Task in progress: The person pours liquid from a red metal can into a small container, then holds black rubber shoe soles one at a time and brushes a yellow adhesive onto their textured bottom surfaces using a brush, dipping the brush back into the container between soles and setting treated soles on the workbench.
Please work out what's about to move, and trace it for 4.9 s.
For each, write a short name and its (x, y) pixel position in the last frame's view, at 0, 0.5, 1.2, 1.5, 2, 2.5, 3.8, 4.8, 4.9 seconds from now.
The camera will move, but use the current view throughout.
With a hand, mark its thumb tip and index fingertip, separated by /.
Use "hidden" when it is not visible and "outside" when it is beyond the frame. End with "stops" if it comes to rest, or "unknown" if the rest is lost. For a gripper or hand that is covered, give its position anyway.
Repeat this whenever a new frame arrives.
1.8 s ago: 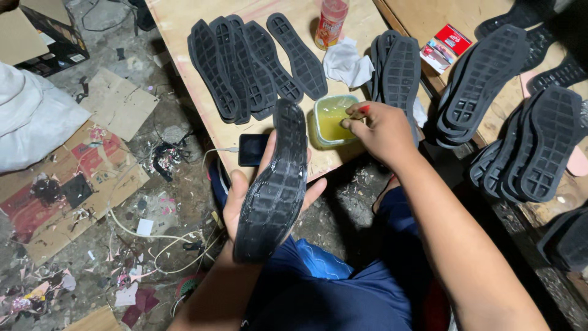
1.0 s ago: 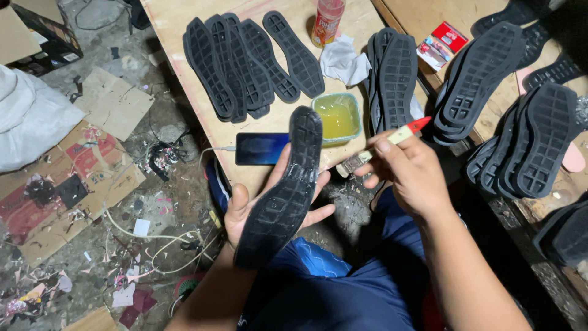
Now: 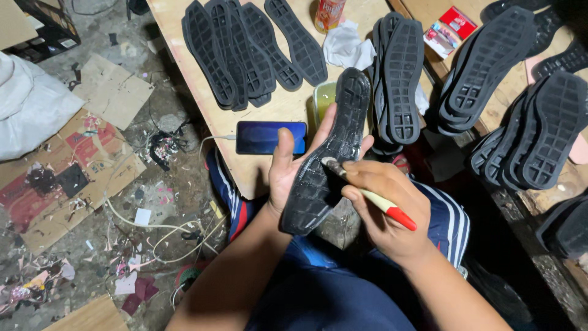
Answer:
black rubber shoe sole: (334, 154) (323, 138) (328, 152) (334, 149) (338, 154) (336, 186) (311, 230) (301, 227) (302, 226)
brush with red-tipped cream handle: (369, 194) (342, 255) (340, 263) (326, 245) (337, 264) (391, 179) (411, 174) (448, 174) (439, 185)
left hand: (279, 129)/(338, 105) (266, 114)/(321, 84) (272, 126)/(331, 100) (281, 123)/(336, 101) (283, 126)/(342, 103) (281, 164)/(352, 141) (272, 200)/(345, 180) (254, 199)/(337, 176) (255, 200)/(337, 178)
right hand: (335, 205)/(339, 196) (334, 247)/(329, 231) (323, 245)/(329, 238) (323, 246)/(317, 230) (315, 249)/(322, 241) (365, 189)/(370, 174) (388, 174)/(394, 164) (432, 173)/(433, 169) (418, 181)/(422, 171)

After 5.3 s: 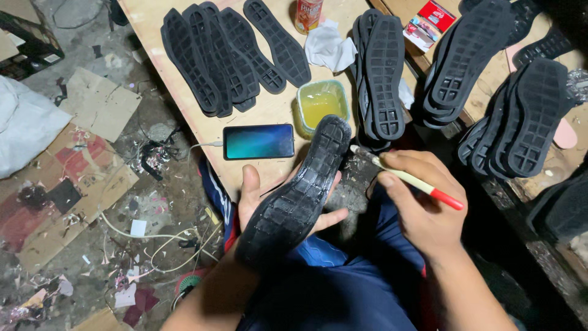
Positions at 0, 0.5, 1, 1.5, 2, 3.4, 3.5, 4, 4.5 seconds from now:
black rubber shoe sole: (303, 191) (310, 167) (324, 148) (273, 145) (242, 188) (281, 197) (286, 197) (300, 180) (304, 163)
brush with red-tipped cream handle: (406, 177) (382, 236) (378, 247) (403, 155) (333, 102) (348, 211) (371, 190) (370, 217) (364, 217)
left hand: (243, 168)/(318, 157) (251, 139)/(328, 134) (265, 122)/(335, 112) (203, 142)/(278, 111) (169, 194)/(246, 150) (218, 191)/(297, 156) (221, 188)/(302, 156) (230, 154)/(315, 133) (239, 135)/(305, 106)
right hand: (384, 177)/(390, 159) (358, 233)/(367, 215) (356, 244)/(362, 226) (385, 164)/(386, 148) (327, 109)/(331, 100) (334, 224)/(332, 212) (343, 197)/(345, 185) (348, 220)/(349, 203) (353, 218)/(352, 200)

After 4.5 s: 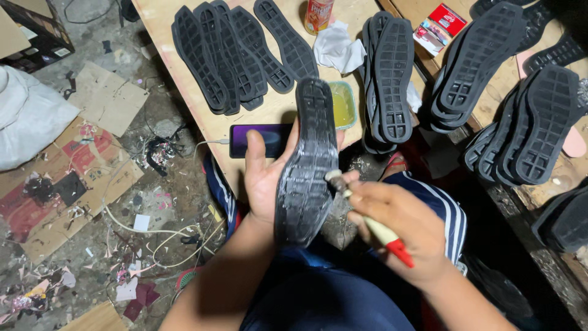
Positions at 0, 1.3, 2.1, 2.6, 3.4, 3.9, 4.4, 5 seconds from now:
black rubber shoe sole: (311, 164) (309, 134) (335, 154) (296, 194) (303, 202) (327, 199) (352, 202) (385, 217)
brush with red-tipped cream handle: (369, 219) (359, 242) (333, 227) (418, 99) (402, 98) stops
left hand: (247, 134)/(313, 107) (249, 106)/(307, 82) (272, 127)/(332, 101) (234, 168)/(304, 142) (239, 179)/(318, 159) (269, 168)/(336, 147) (298, 165)/(365, 156) (329, 222)/(350, 219)
right hand: (358, 220)/(358, 202) (342, 249)/(339, 238) (330, 233)/(328, 210) (419, 91)/(427, 85) (413, 130)/(423, 109) unknown

